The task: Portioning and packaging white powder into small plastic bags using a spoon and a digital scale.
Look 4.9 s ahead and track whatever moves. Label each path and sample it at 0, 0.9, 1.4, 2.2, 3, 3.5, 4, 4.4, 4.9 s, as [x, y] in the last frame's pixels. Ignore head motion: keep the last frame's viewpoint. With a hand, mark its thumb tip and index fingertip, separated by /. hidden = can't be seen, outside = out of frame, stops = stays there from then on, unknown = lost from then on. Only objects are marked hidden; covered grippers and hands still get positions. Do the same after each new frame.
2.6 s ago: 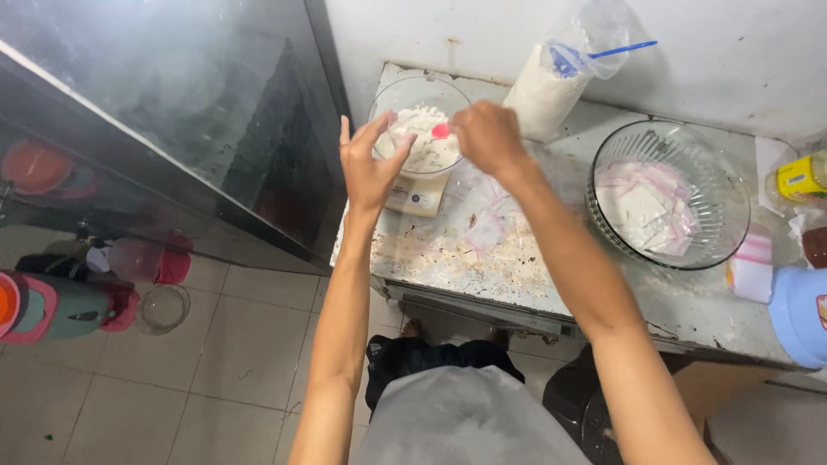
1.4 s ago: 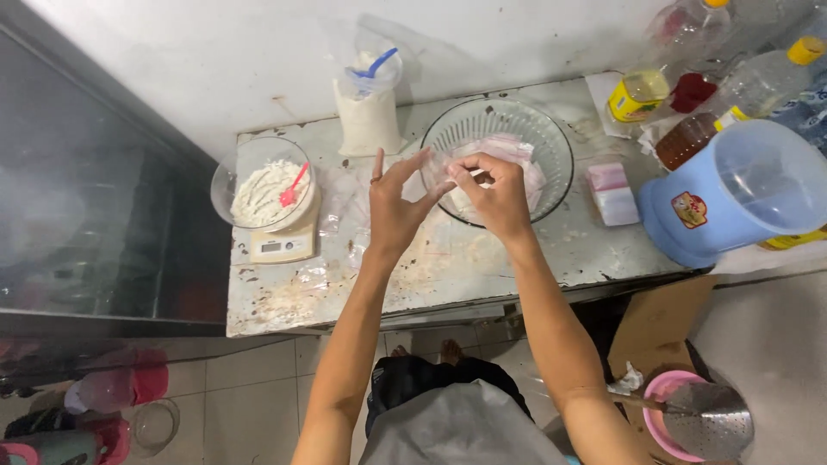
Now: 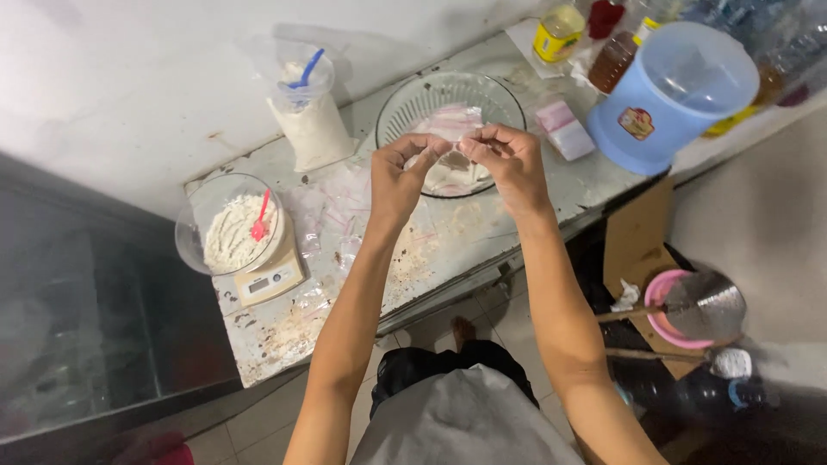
small clear zip bag: [451, 163] [491, 134] [474, 132] [447, 129] [455, 110] [447, 111] [442, 101] [439, 108] [443, 101]
left hand: [449, 142]/[450, 140] [487, 112]/[491, 104] [465, 106]/[467, 102] [431, 99]/[431, 97] [459, 122]/[453, 116] [469, 124]/[461, 114] [452, 113]/[447, 106] [463, 115]/[453, 112] [473, 102]/[455, 112]
right hand: [460, 141]/[462, 141] [502, 112]/[501, 111] [487, 105]/[486, 103] [455, 95]/[458, 94] [471, 77]/[472, 78] [461, 79]/[462, 78] [461, 115]/[455, 118] [459, 117]/[452, 121] [466, 129]/[460, 128]

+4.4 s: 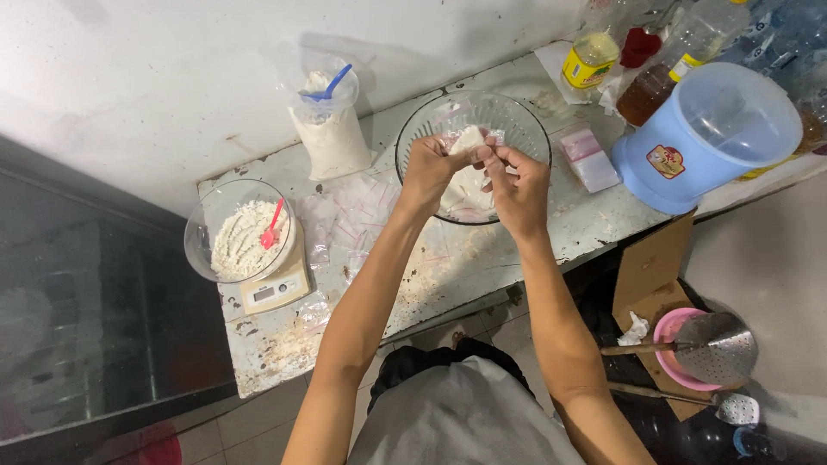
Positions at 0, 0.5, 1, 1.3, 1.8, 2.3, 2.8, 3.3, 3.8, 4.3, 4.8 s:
small clear zip bag: [467, 139] [472, 134] [480, 141] [477, 142] [482, 145] [489, 140] [493, 129] [481, 136] [482, 144] [481, 153] [488, 162]
left hand: [491, 149]/[480, 144] [503, 140]/[484, 147] [501, 128]/[494, 127] [505, 131]/[495, 126] [496, 120]/[494, 131] [510, 155]/[508, 138] [493, 134]/[499, 127] [482, 138]/[483, 131] [477, 148]/[477, 142] [463, 149]/[477, 147] [470, 158]/[483, 154]
right hand: [487, 152]/[478, 154] [493, 164]/[486, 161] [499, 167]/[492, 161] [495, 168]/[488, 162] [496, 165]/[488, 165] [500, 155]/[488, 159] [499, 157]/[485, 160] [500, 162]/[488, 165] [498, 150]/[500, 142] [481, 144]/[491, 161] [498, 142]/[496, 162]

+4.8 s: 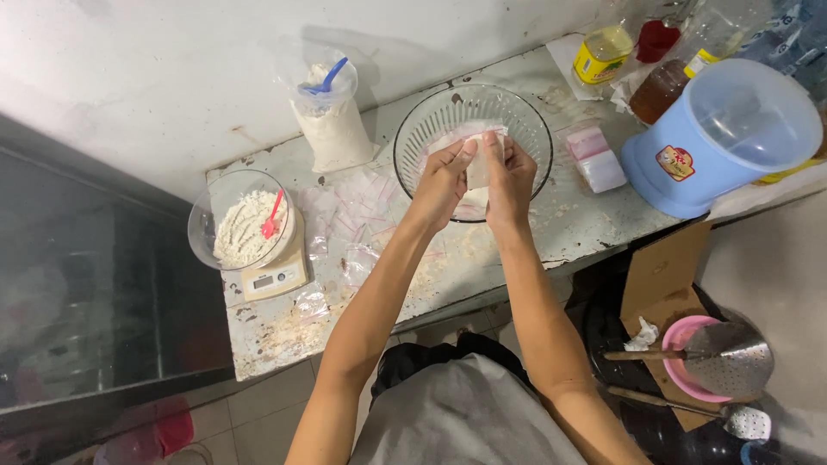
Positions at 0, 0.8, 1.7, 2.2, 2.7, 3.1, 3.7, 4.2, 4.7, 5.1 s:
small clear zip bag: [481, 159] [461, 145] [463, 163] [483, 170] [464, 177] [464, 177] [464, 177] [464, 177] hidden hidden
small clear zip bag: hidden hidden hidden hidden hidden [363, 274] [364, 256] [357, 245] [348, 254] [355, 256]
left hand: [465, 153]/[480, 150] [410, 124]/[466, 121] [461, 131]/[471, 129] [486, 153]/[489, 144] [348, 199]/[344, 184] [355, 278]/[342, 275] [354, 254]/[339, 243] [340, 240]/[344, 236] [339, 239]/[334, 237] [340, 239]/[345, 238]
right hand: [491, 138]/[489, 159] [607, 168]/[565, 154] [570, 181]/[545, 171] [578, 186]/[561, 173] [485, 215]/[468, 209] [368, 263]/[365, 250] [369, 239]/[362, 239] [361, 231]/[357, 225] [343, 242]/[339, 238] [348, 242]/[347, 240]

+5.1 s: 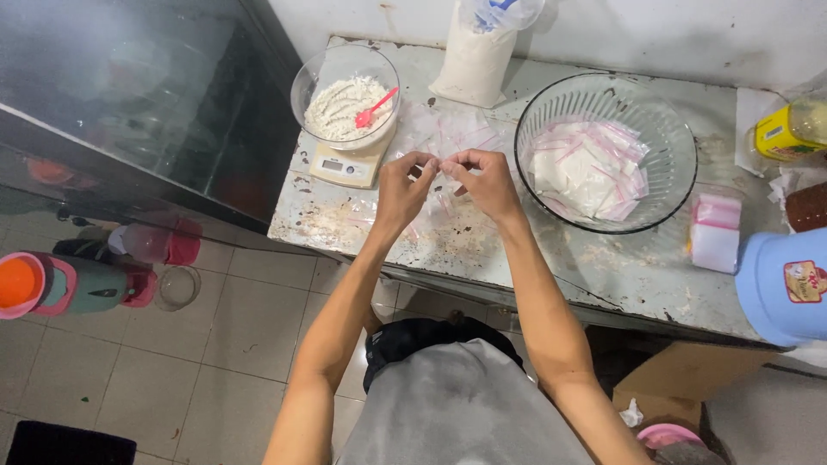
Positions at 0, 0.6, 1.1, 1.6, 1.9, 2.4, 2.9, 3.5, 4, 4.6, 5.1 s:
small pink plastic spoon: [372, 110] [372, 110] [372, 110] [372, 110] [372, 110] [372, 110] [372, 110] [372, 110] [370, 113] [341, 124] [348, 90]
small clear zip bag: [439, 185] [457, 189] [453, 191] [434, 188] [422, 186] [408, 177] [381, 171] [355, 165] [277, 153] [254, 159] [284, 117]
left hand: [434, 160]/[438, 163] [459, 164]/[461, 164] [446, 171]/[446, 173] [424, 169]/[423, 178] [412, 169]/[410, 179] [407, 172]/[393, 179] [395, 176]/[375, 141] [367, 171]/[353, 147] [297, 157]/[274, 143] [275, 161]/[251, 144] [302, 119]/[278, 100]
right hand: [442, 167]/[441, 166] [459, 172]/[458, 166] [454, 170]/[452, 168] [431, 172]/[429, 173] [422, 173]/[421, 174] [417, 159]/[418, 157] [388, 161]/[387, 156] [358, 164]/[355, 156] [389, 96]/[382, 112] [346, 116]/[339, 127] [337, 89]/[335, 85]

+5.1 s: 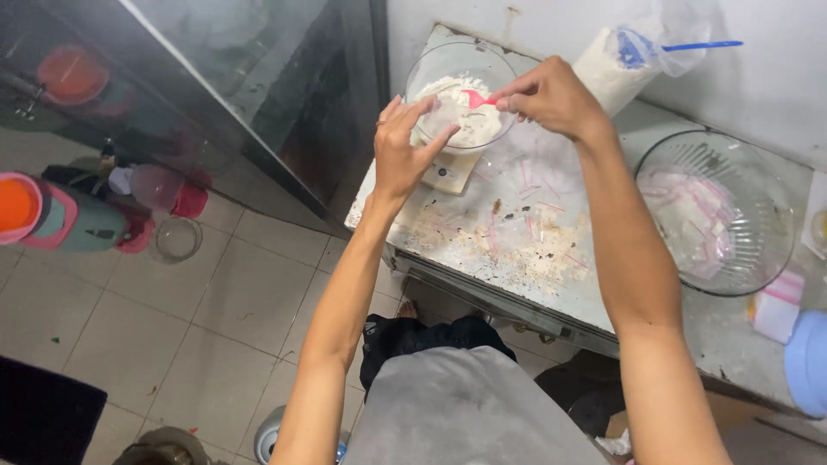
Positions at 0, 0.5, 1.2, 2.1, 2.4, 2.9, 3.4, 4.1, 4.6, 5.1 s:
small pink plastic spoon: [483, 99] [491, 110] [477, 101] [432, 118] [449, 102] [435, 110] [444, 98] [470, 99] [429, 116] [450, 105]
small clear zip bag: [438, 121] [472, 123] [386, 120] [376, 115] [391, 109] [379, 116] [390, 108] [397, 106] [359, 113] [382, 110]
left hand: [456, 128]/[437, 103] [493, 125]/[475, 100] [404, 116]/[383, 115] [394, 121]/[370, 95] [410, 117]/[384, 85] [397, 122]/[371, 93] [410, 114]/[384, 82] [416, 109]/[390, 78] [379, 118]/[351, 89] [402, 115]/[378, 85]
right hand: [496, 104]/[491, 97] [504, 107]/[497, 106] [497, 99]/[483, 98] [438, 121]/[440, 121] [465, 111]/[460, 99] [451, 113]/[447, 110] [455, 105]/[451, 93] [487, 97]/[482, 95] [441, 122]/[437, 118] [458, 116]/[456, 103]

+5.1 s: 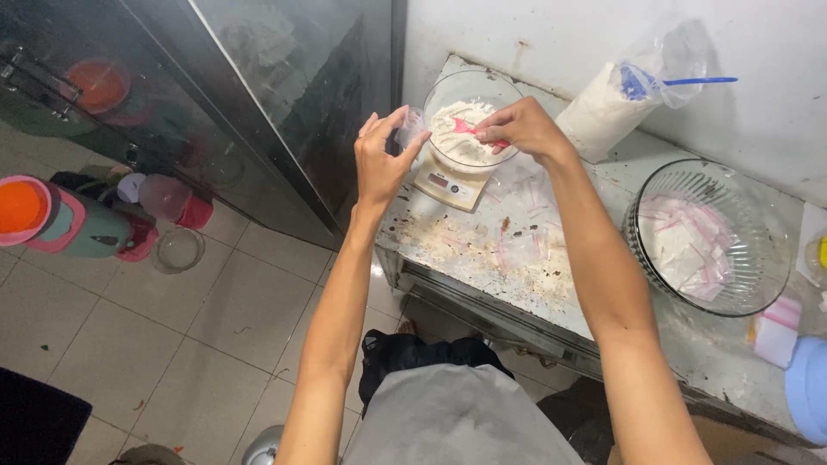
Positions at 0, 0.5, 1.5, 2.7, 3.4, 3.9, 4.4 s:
small pink plastic spoon: [470, 128] [477, 114] [506, 144] [571, 171] stops
small clear zip bag: [411, 128] [443, 132] [474, 151] [764, 275] [779, 291] [809, 317] [773, 295]
left hand: [429, 134]/[409, 106] [463, 136]/[446, 106] [493, 162]/[478, 126] [757, 262]/[757, 257] [782, 273]/[778, 271] [810, 307]/[804, 303] [799, 312]/[785, 292]
right hand: [479, 137]/[477, 126] [490, 120]/[488, 117] [525, 140]/[528, 135] [797, 283]/[784, 281] [801, 286]/[798, 284] outside outside

